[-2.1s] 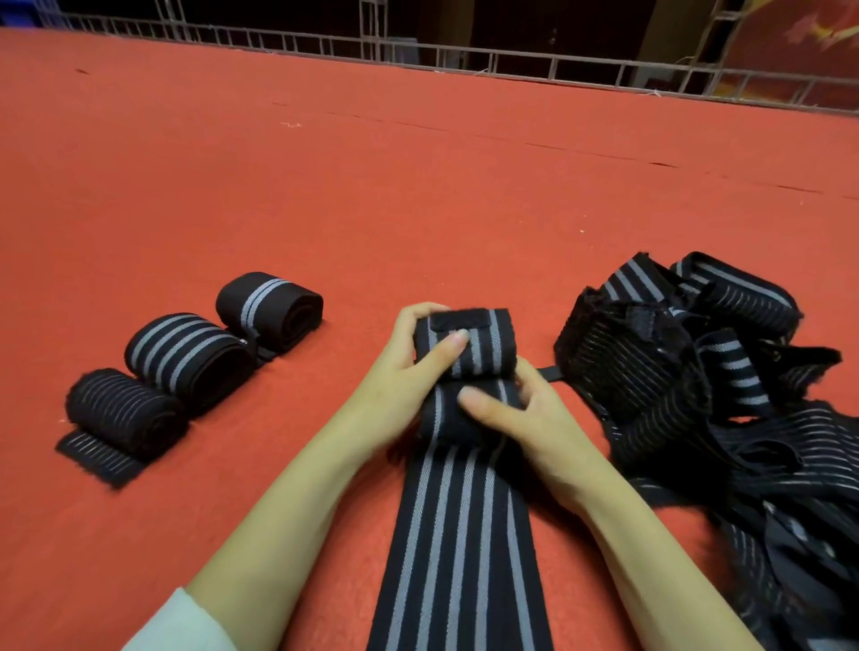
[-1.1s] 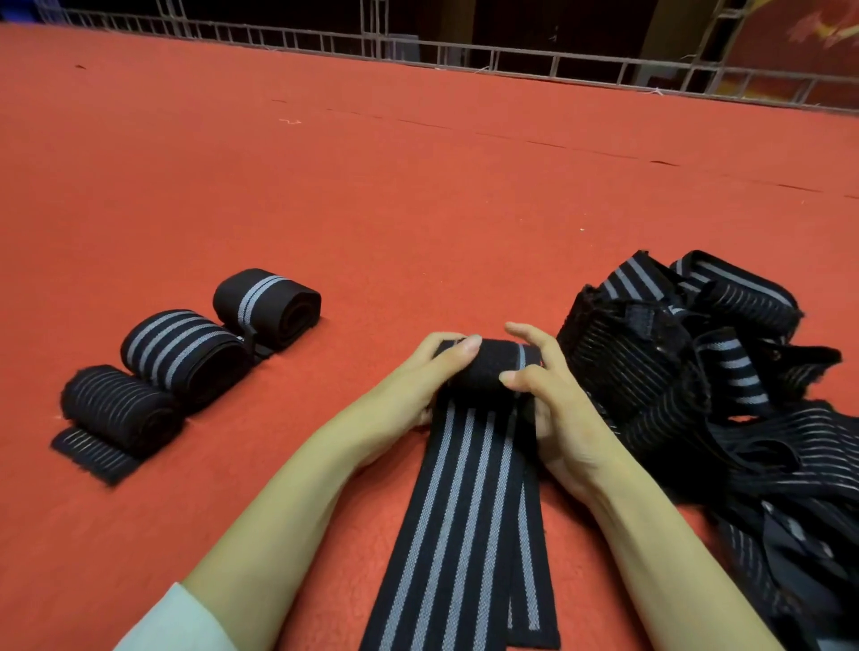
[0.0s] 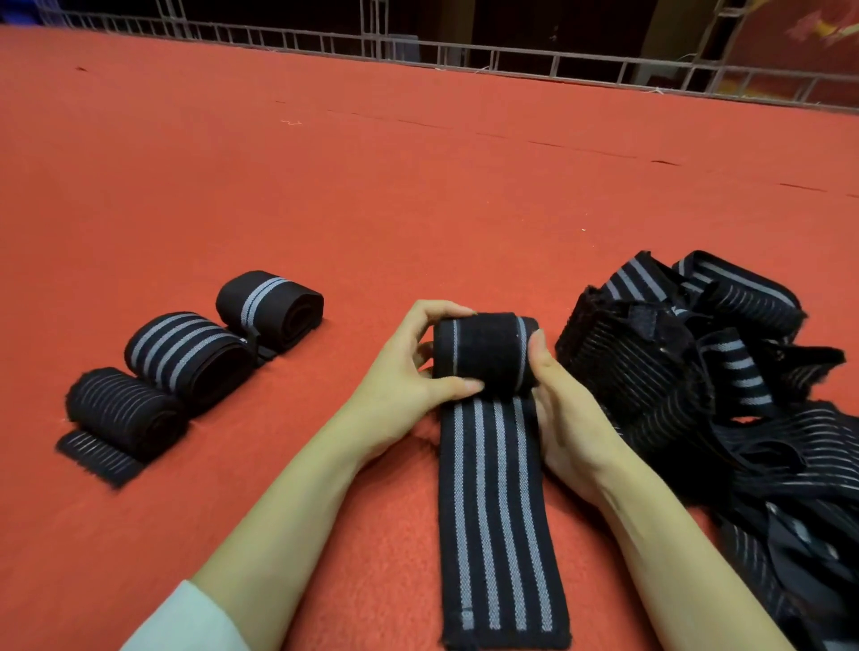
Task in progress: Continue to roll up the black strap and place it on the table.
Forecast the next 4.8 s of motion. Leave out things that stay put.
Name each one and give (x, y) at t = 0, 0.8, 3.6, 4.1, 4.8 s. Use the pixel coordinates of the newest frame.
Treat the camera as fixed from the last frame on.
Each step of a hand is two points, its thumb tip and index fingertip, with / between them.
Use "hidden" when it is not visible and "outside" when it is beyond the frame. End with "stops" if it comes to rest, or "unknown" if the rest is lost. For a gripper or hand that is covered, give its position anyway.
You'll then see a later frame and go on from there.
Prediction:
black strap roll with grey stripes: (486, 383) (502, 389) (53, 462) hidden hidden
left hand: (483, 390)/(472, 319) (478, 387)/(494, 332) outside/(40, 424) unknown
right hand: (528, 337)/(465, 349) (521, 348)/(509, 313) unknown

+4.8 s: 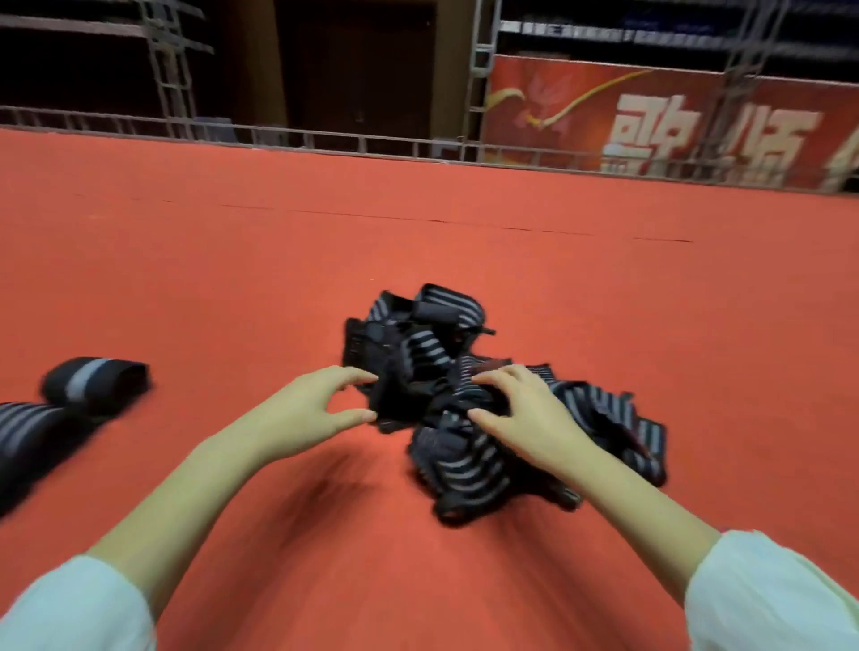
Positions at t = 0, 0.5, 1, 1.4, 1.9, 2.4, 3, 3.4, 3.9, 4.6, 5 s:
black strap with wide grey stripes: (570, 403) (578, 399) (504, 345) (518, 342) (551, 318) (590, 369) (597, 352) (620, 348) (619, 327) (546, 412) (530, 427)
black strap with wide grey stripes and velcro patch: (624, 436) (624, 436) (612, 409) (647, 446) stops
black strap with thin pinstripes: (486, 369) (486, 369) (486, 369) (486, 369) (486, 369) (486, 369) (507, 379) (488, 380) stops
left hand: (383, 421)/(381, 381) (520, 394)/(513, 385) (446, 317)/(442, 316) (466, 327)/(471, 319) (532, 267)/(525, 250) (585, 400)/(572, 375) (561, 412)/(568, 408) (438, 362)/(462, 328) (603, 332)/(600, 319) (484, 367)/(488, 389) (484, 266)/(484, 262)
right hand: (470, 415)/(472, 382) (581, 430)/(585, 395) (697, 414)/(651, 389) (615, 389)/(607, 333) (563, 353)/(579, 365) (570, 341)/(566, 365) (601, 342)/(631, 366) (634, 318)/(634, 348) (630, 271)/(609, 279) (530, 321)/(522, 295) (525, 301)/(518, 279)

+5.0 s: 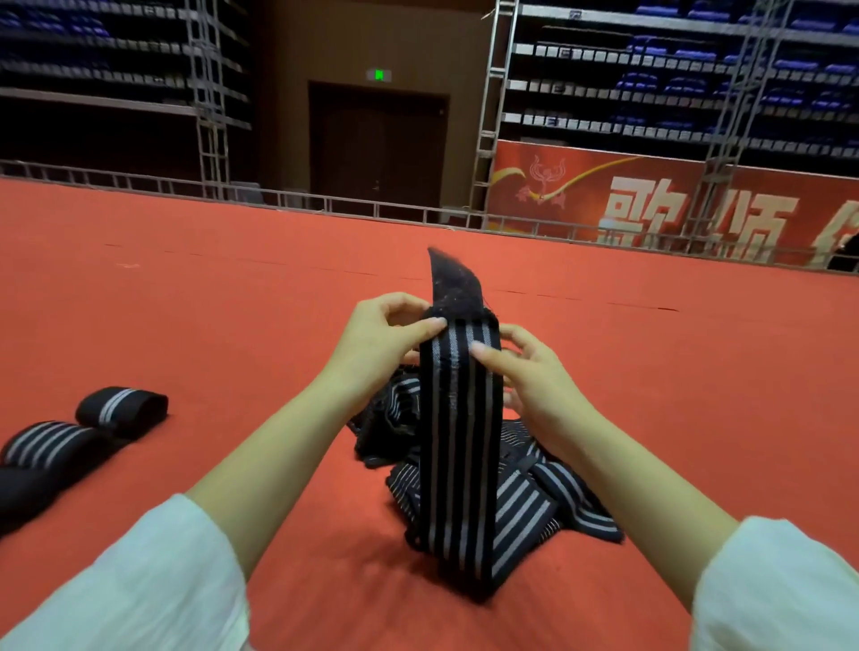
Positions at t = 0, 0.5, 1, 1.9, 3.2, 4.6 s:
black strap with wide grey stripes: (460, 443) (408, 265) (202, 537) (266, 547) hidden (265, 517)
black strap with wide grey stripes and velcro patch: (564, 499) (564, 499) (564, 499) (564, 499) (587, 462) (587, 477)
left hand: (439, 321)/(440, 318) (356, 25)/(351, 10) (226, 245)/(229, 236) (244, 449)/(259, 432) (583, 478)/(572, 447) (557, 378)/(552, 394)
right hand: (470, 349)/(467, 332) (431, 156)/(403, 151) (266, 328)/(252, 318) (268, 480)/(272, 453) (647, 480)/(643, 484) (595, 427)/(594, 409)

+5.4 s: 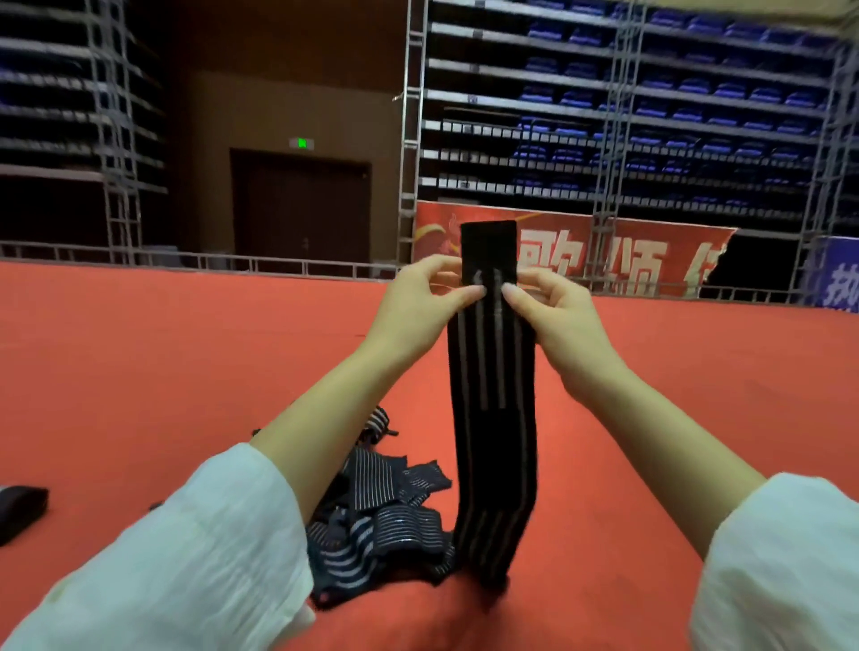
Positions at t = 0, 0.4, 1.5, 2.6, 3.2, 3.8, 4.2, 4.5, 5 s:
black strap with wide grey stripes and velcro patch: (493, 409) (330, 401) (160, 617) (160, 579) (157, 569) (155, 571) (156, 572) (162, 577) (170, 570)
left hand: (479, 291)/(477, 273) (308, 146)/(305, 137) (147, 534)/(144, 548) (162, 502)/(159, 496) (162, 490)/(148, 465) (167, 481)/(167, 483) (125, 461)/(148, 490) (169, 492)/(176, 493) (169, 499)/(177, 488)
right hand: (500, 289)/(491, 275) (330, 134)/(310, 118) (179, 539)/(193, 560) (172, 519)/(181, 511) (165, 509)/(159, 500) (172, 502)/(162, 505) (164, 523)/(161, 511) (165, 519)/(163, 508) (181, 499)/(172, 498)

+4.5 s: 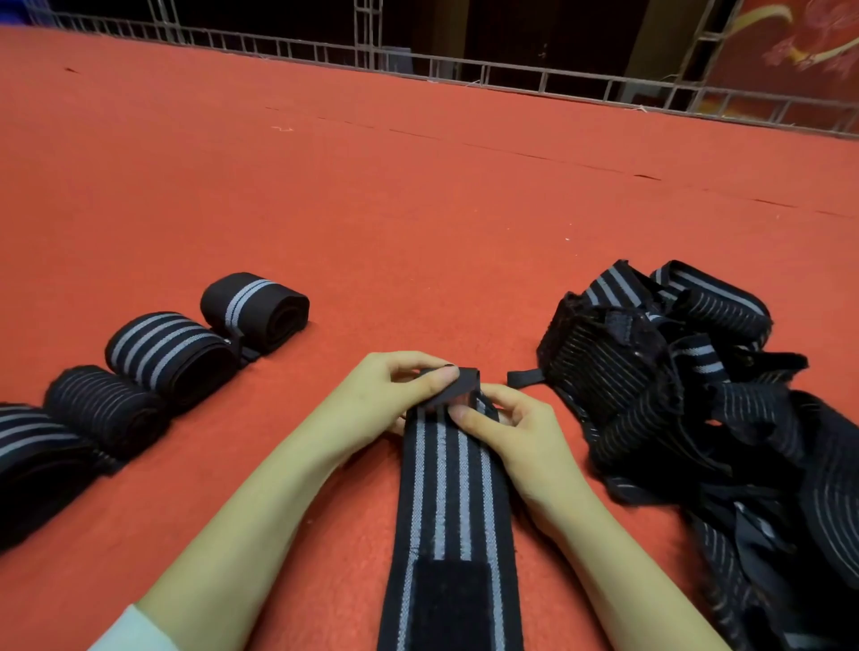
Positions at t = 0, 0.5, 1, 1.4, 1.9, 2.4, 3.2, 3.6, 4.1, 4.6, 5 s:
black strap with wide grey stripes and velcro patch: (452, 517) (464, 509) (463, 511) (462, 516) (463, 500) (467, 472) (465, 456) (463, 460) (462, 440) (440, 411) (452, 401)
left hand: (461, 371)/(465, 372) (460, 383)/(468, 365) (463, 406)/(482, 381) (468, 397)/(464, 366) (467, 401)/(481, 375) (473, 386)/(466, 358) (465, 405)/(473, 361) (468, 370)/(480, 384) (467, 376)/(464, 340) (436, 353)/(412, 304) (454, 362)/(432, 301)
right hand: (451, 409)/(446, 388) (474, 386)/(458, 376) (483, 384)/(482, 363) (474, 391)/(462, 378) (488, 365)/(476, 377) (485, 381)/(485, 355) (505, 352)/(475, 375) (465, 398)/(476, 379) (475, 388)/(477, 351) (444, 452)/(455, 405) (473, 372)/(449, 372)

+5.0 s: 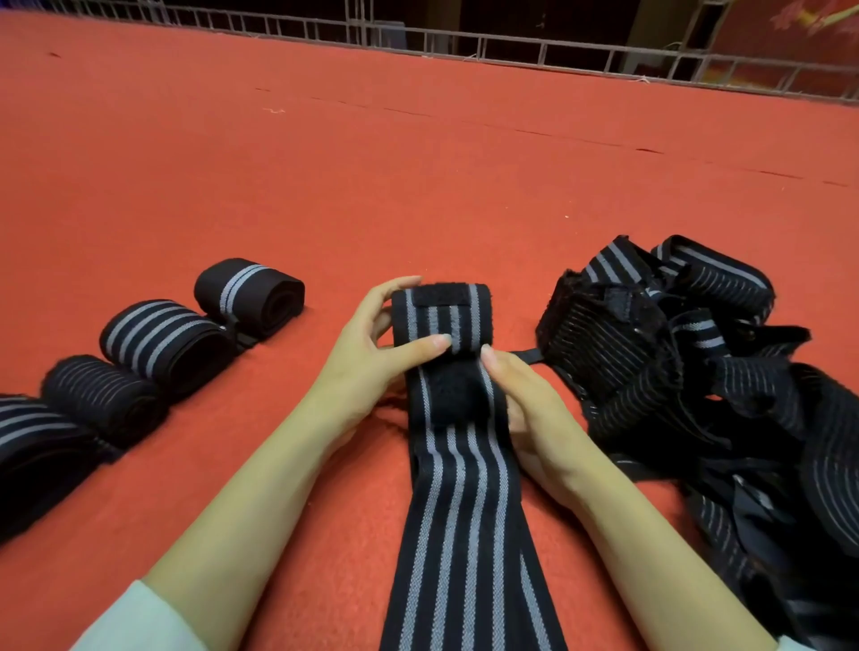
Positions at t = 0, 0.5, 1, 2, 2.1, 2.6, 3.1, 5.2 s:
black strap with wide grey stripes: (537, 604) (542, 611) (533, 575) (412, 493) (408, 491) (476, 410) (466, 388) (312, 366)
black strap with wide grey stripes and velcro patch: (450, 383) (471, 395) (468, 388) (435, 378) (434, 377) (479, 390) (466, 388) (312, 366)
left hand: (450, 343)/(427, 282) (478, 381)/(469, 321) (470, 355)/(458, 316) (420, 326)/(400, 293) (425, 329)/(404, 290) (476, 392)/(478, 327) (477, 365)/(465, 324) (280, 391)/(312, 326)
right hand: (469, 353)/(447, 354) (509, 321)/(460, 344) (493, 355)/(477, 325) (449, 453)/(438, 403) (445, 448)/(435, 397) (500, 336)/(469, 338) (480, 358)/(469, 330) (298, 396)/(338, 334)

